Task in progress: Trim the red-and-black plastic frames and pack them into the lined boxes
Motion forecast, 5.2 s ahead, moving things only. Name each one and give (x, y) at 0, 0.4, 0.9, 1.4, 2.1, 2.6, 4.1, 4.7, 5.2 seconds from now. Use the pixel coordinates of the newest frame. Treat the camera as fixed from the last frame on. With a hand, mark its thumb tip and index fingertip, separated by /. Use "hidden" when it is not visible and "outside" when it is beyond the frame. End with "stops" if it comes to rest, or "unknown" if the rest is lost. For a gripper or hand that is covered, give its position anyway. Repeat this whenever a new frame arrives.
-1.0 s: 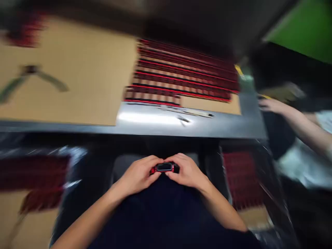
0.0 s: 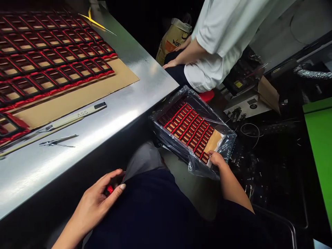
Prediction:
red-and-black plastic frame: (203, 158) (189, 174) hidden hidden hidden hidden hidden hidden hidden
red-and-black plastic frame: (110, 189) (89, 196) outside outside outside (56, 247) (58, 245) (58, 244) (56, 248)
left hand: (122, 186)/(120, 172) (77, 179)/(86, 178) outside/(34, 246) outside/(40, 247) outside/(46, 234) outside/(71, 234) outside/(59, 225) outside/(22, 246) outside

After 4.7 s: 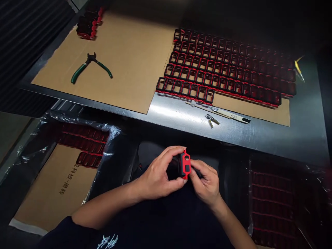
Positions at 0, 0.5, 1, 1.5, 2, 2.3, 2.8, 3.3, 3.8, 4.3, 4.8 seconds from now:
red-and-black plastic frame: (185, 165) (186, 166) (186, 167) (185, 165) (186, 166) (187, 167) (186, 168) (186, 169) (186, 170) (189, 169) (186, 176)
left hand: (182, 177)/(187, 151) (181, 172)/(190, 155) (180, 174)/(190, 156) (180, 175)/(187, 149) (180, 175)/(183, 142) (180, 175)/(184, 144) (179, 172)/(186, 149) (181, 180)/(186, 146) (180, 176)/(187, 149) (178, 172)/(184, 165) (188, 197)/(185, 154)
right hand: (189, 168)/(183, 161) (194, 161)/(189, 171) (192, 161)/(189, 171) (197, 161)/(191, 166) (194, 166)/(189, 162) (193, 165)/(187, 165) (193, 164)/(187, 167) (194, 161)/(190, 167) (195, 165)/(190, 170) (187, 177)/(186, 167) (194, 171)/(182, 164)

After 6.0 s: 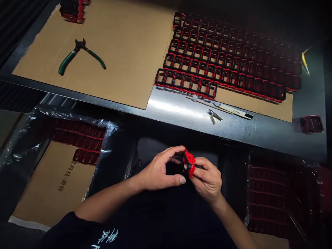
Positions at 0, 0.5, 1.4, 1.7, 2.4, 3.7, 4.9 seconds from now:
red-and-black plastic frame: (189, 163) (180, 164) (191, 175) (190, 175) (188, 176) (181, 177) (181, 184)
metal nail clipper: (214, 116) (214, 116) (204, 183) (202, 183) (200, 186) (210, 117) (210, 117)
left hand: (186, 181)/(187, 148) (176, 177)/(181, 148) (189, 186)/(197, 162) (188, 185)/(197, 161) (188, 189)/(195, 161) (182, 187)/(182, 173) (183, 193)/(183, 184)
right hand: (188, 171)/(184, 171) (214, 126)/(221, 117) (199, 188)/(195, 190) (197, 188)/(194, 189) (195, 192)/(190, 190) (182, 173)/(178, 175) (183, 181)/(181, 190)

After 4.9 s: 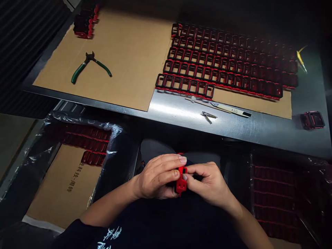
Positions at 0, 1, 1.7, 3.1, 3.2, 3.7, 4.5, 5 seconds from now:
red-and-black plastic frame: (181, 179) (183, 181) (179, 166) (181, 161) (181, 161) (181, 162) (182, 168) (174, 161)
left hand: (183, 188)/(182, 177) (183, 191)/(184, 178) (180, 188)/(179, 158) (179, 179)/(179, 153) (180, 178)/(179, 152) (181, 179)/(182, 149) (185, 182)/(186, 154) (165, 145)/(182, 159)
right hand: (183, 177)/(181, 186) (187, 177)/(178, 185) (179, 179)/(180, 173) (173, 180)/(182, 174) (174, 181)/(183, 175) (180, 176)/(179, 171) (182, 180)/(175, 177) (181, 169)/(182, 163)

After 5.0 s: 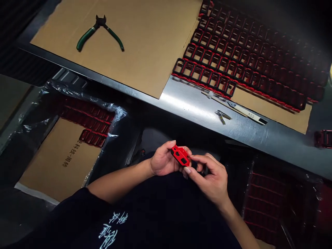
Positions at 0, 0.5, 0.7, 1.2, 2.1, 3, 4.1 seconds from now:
left hand: (173, 138)/(189, 155) (180, 137)/(189, 160) (182, 136)/(190, 164) (183, 135)/(189, 164) (186, 139)/(185, 170) (187, 145)/(180, 174) (186, 142)/(182, 168)
right hand: (187, 166)/(189, 160) (177, 170)/(179, 171) (173, 172)/(177, 172) (173, 171)/(177, 171) (182, 168)/(179, 168) (183, 168)/(180, 175) (183, 163)/(182, 165)

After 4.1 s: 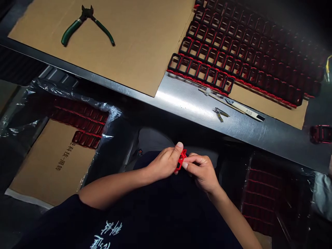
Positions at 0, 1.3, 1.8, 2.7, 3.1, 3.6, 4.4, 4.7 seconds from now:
red-and-black plastic frame: (182, 159) (186, 153) (188, 159) (188, 161) (186, 155) (185, 158) (187, 156) (187, 159)
left hand: (184, 142)/(181, 168) (189, 160)/(188, 145) (186, 161)/(191, 142) (188, 163)/(190, 149) (187, 159)/(185, 146) (187, 161)/(185, 148) (186, 160)/(188, 144) (188, 160)/(192, 144)
right hand: (182, 163)/(181, 165) (189, 162)/(184, 162) (187, 165)/(181, 167) (189, 166)/(186, 167) (187, 169)/(191, 152) (191, 157)/(189, 159) (190, 163)/(187, 161) (189, 163)/(187, 166)

